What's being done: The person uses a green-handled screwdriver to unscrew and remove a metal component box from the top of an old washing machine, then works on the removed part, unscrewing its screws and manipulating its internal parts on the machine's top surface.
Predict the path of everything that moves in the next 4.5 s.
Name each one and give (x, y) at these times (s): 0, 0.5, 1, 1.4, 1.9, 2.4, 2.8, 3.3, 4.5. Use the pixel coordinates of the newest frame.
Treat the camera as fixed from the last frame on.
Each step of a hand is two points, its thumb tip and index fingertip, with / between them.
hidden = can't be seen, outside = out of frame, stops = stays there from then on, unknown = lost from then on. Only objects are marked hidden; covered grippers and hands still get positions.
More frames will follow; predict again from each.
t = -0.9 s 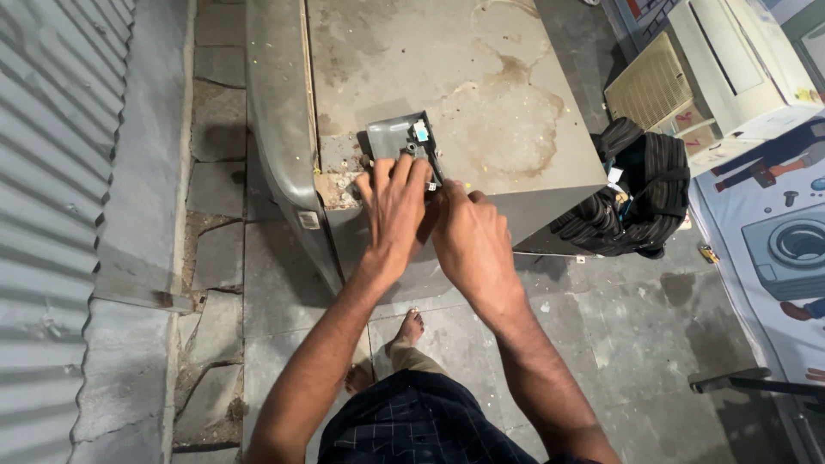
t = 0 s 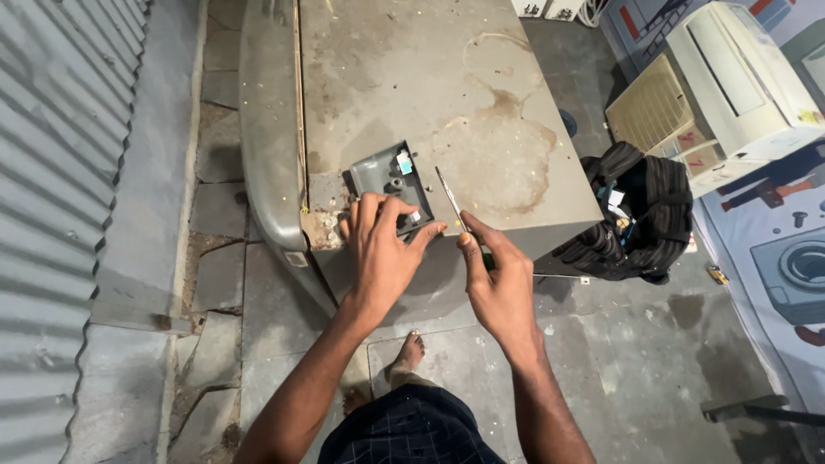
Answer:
green-handled screwdriver: (464, 222) (458, 215) (471, 211) (456, 215) (438, 201) (433, 204) (443, 188) (431, 162) (460, 146)
gray component box with switch: (391, 189) (395, 195) (392, 192) (393, 207) (396, 206) (397, 205) (395, 208) (393, 206) (387, 208)
left hand: (442, 228)/(413, 211) (404, 191)/(403, 161) (387, 142)/(416, 131) (403, 179)/(420, 168) (409, 212)/(400, 183) (412, 204)/(408, 184) (412, 205)/(411, 183) (408, 204)/(406, 185) (408, 193)/(409, 175)
right hand: (464, 237)/(466, 211) (473, 226)/(464, 213) (479, 220)/(474, 210) (460, 239)/(464, 216) (445, 226)/(441, 204) (438, 253)/(439, 209) (455, 212)/(450, 193) (445, 175)/(448, 172) (472, 142)/(456, 148)

